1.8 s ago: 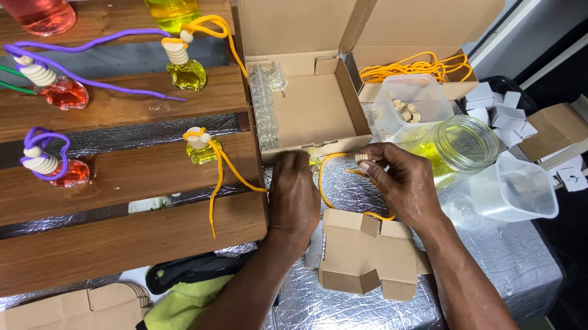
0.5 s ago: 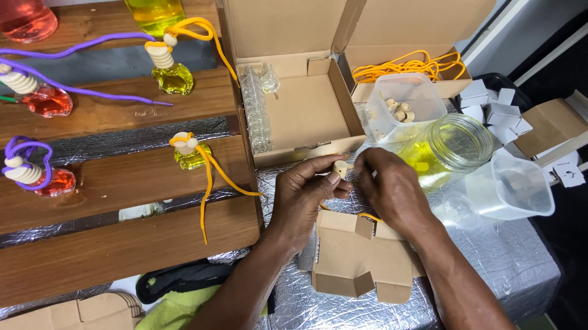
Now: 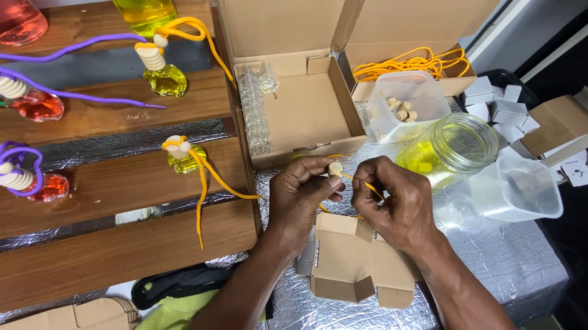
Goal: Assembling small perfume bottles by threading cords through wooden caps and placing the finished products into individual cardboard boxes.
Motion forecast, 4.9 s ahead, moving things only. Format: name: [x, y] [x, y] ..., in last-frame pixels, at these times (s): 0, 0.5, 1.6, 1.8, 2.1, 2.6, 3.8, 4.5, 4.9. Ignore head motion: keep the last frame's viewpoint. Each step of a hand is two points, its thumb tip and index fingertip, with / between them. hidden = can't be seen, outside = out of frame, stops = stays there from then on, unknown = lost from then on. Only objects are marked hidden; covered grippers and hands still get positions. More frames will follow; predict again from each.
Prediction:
ribbed wooden cap: [335, 169] [337, 171] [336, 170] [333, 170] [337, 171] [340, 176] [425, 151] [468, 142] [473, 140]
orange cord: [371, 188] [369, 190] [358, 216] [329, 158] [330, 158] [330, 158] [383, 159] [421, 158] [426, 159]
left hand: [337, 179]/[333, 162] [340, 181]/[334, 164] [340, 177]/[332, 160] [339, 178]/[328, 163] [341, 180]/[329, 165] [336, 176]/[337, 168] [322, 182]/[323, 178] [331, 198]/[332, 196] [337, 205]/[337, 203]
right hand: [361, 181]/[358, 184] [361, 184]/[358, 184] [347, 179]/[344, 174] [341, 177]/[335, 177] [345, 174]/[343, 171] [346, 179]/[349, 172] [420, 149]/[428, 132] [468, 140]/[493, 120] [476, 139]/[508, 119]

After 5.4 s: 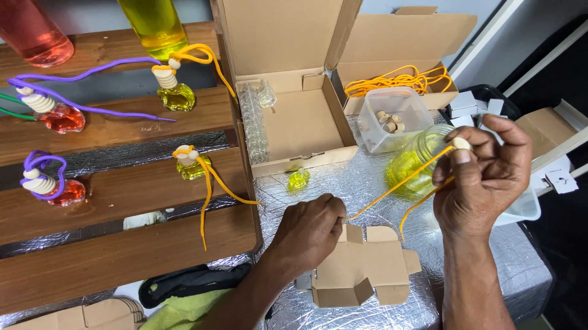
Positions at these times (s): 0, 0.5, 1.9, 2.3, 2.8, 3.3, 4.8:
ribbed wooden cap: [461, 144] [348, 190] [308, 165] [302, 162] [288, 150] [269, 151] hidden
orange cord: [421, 170] [367, 191] [334, 171] [331, 171] [324, 167] [319, 165] [348, 221]
left hand: [334, 220]/[337, 223] [349, 197]/[352, 172] [311, 166]/[307, 158] [305, 163]/[300, 153] [298, 152]/[289, 139] [275, 146]/[270, 140] [363, 223]/[358, 226]
right hand: [462, 144]/[491, 127] [355, 198]/[358, 159] [332, 207]/[330, 208] [339, 203]/[330, 198] [359, 193]/[349, 201] [366, 185]/[363, 190] [370, 217]/[372, 224]

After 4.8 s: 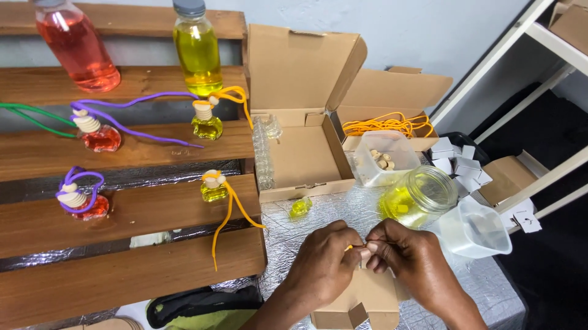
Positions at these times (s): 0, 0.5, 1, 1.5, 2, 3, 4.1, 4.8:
orange cord: [349, 248] [349, 252] [368, 243] [370, 242] [372, 242] [392, 249] [352, 227] [352, 224]
left hand: [363, 250]/[358, 252] [362, 253]/[360, 256] [364, 244]/[367, 250] [364, 247]/[368, 251] [363, 249]/[369, 256] [337, 239]/[347, 240] [364, 248]/[367, 262] [359, 242]/[367, 245]
right hand: [370, 244]/[371, 251] [372, 251]/[372, 259] [374, 249]/[369, 246] [384, 238]/[382, 236] [383, 240]/[375, 227] [449, 229]/[448, 227] [393, 161]/[380, 165] [385, 158]/[383, 157]

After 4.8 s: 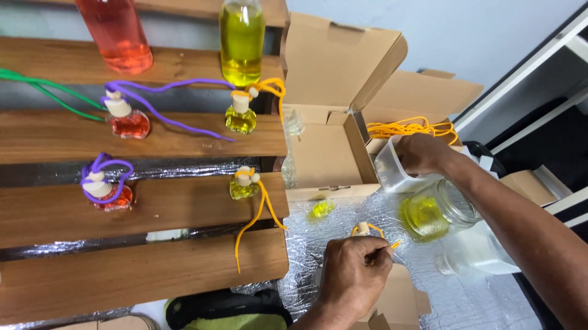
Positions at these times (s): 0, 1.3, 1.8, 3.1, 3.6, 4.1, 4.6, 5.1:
ribbed wooden cap: [363, 228] [364, 226] [362, 225] [366, 255] [367, 251] [368, 247] [367, 243] [376, 238]
orange cord: [379, 232] [383, 235] [380, 236] [433, 226] [394, 248] [392, 239] [393, 237] [401, 232]
small wooden bead: hidden [389, 233] [384, 235] hidden hidden hidden [373, 238] [389, 236]
left hand: [386, 252]/[394, 256] [368, 246]/[360, 258] [368, 245]/[370, 255] [378, 249]/[386, 242] [383, 256]/[389, 243] [383, 246]/[389, 234] [378, 248]/[382, 239] [398, 245]/[388, 233]
right hand: [407, 164]/[404, 163] [391, 239]/[388, 230] [387, 242]/[386, 235] [495, 198]/[500, 204] unknown

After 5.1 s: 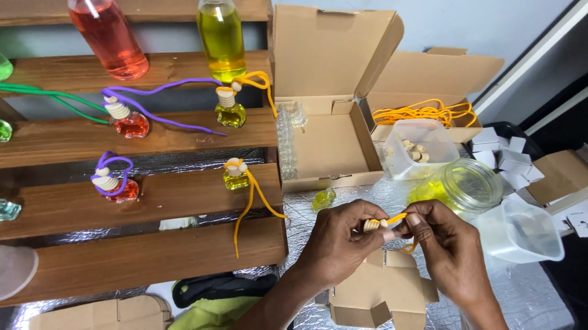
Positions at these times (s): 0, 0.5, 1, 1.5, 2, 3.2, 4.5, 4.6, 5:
ribbed wooden cap: [371, 225] [374, 219] [386, 232] [380, 233] [380, 227] hidden [361, 185] [357, 189] [359, 190]
orange cord: [397, 218] [429, 238] [438, 256] [409, 235] [414, 234] [405, 240] [370, 183] [366, 188] [367, 189]
small wooden bead: [384, 223] [391, 222] [396, 233] [396, 233] [393, 227] hidden hidden hidden hidden
small yellow perfume bottle: [323, 199] [323, 199] [323, 199] [323, 199] [323, 199] [323, 199] [322, 197] [323, 197] [342, 195]
left hand: [392, 232]/[384, 220] [390, 229]/[387, 208] [402, 243]/[402, 226] [400, 239]/[398, 232] [396, 239]/[380, 218] [395, 231]/[396, 227] [328, 205]/[316, 188] [330, 204]/[320, 191] [346, 202]/[342, 189]
right hand: [412, 217]/[403, 223] [403, 233]/[400, 221] [406, 237]/[396, 240] [414, 232]/[408, 244] [398, 237]/[387, 221] [403, 243]/[405, 242] [363, 194]/[359, 178] [362, 198]/[353, 181] [366, 196]/[357, 184]

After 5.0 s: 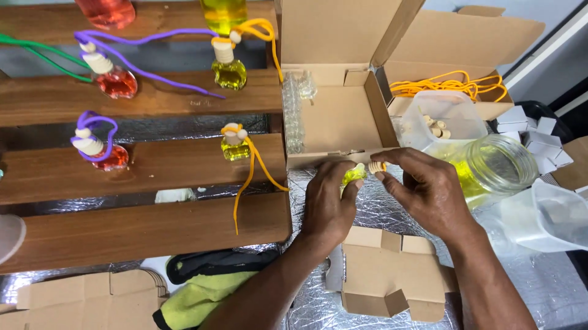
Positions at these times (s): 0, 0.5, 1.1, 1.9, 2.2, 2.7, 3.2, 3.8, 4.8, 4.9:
ribbed wooden cap: [376, 167] [381, 169] [380, 172] [377, 180] [374, 179] [368, 172] [358, 175] [359, 179] [378, 167] [372, 170]
orange cord: [385, 166] [416, 169] [406, 178] [400, 182] [401, 180] [398, 179] [402, 177] [402, 190] [406, 171] [395, 174]
small wooden bead: hidden [393, 164] [390, 171] [386, 177] [385, 177] [385, 173] [383, 174] hidden [389, 167] [383, 169]
small yellow perfume bottle: [354, 173] [353, 176] [349, 173] [343, 182] [341, 186] [341, 186] [341, 186] [341, 186] [347, 179] [347, 178]
left hand: [359, 181]/[355, 166] [357, 181]/[358, 167] [352, 179]/[348, 165] [370, 174]/[371, 166] [372, 178]/[372, 163] [357, 171]/[363, 157] [375, 180]/[368, 164] [375, 182]/[370, 171] [348, 190]/[338, 164] [353, 189]/[343, 169]
right hand: [383, 174]/[373, 160] [384, 173]/[381, 156] [384, 181]/[387, 162] [375, 191]/[377, 170] [380, 183]/[376, 170] [379, 178]/[379, 166] [383, 180]/[385, 172] [378, 186]/[379, 181] [383, 175]/[380, 162] [382, 180]/[377, 167]

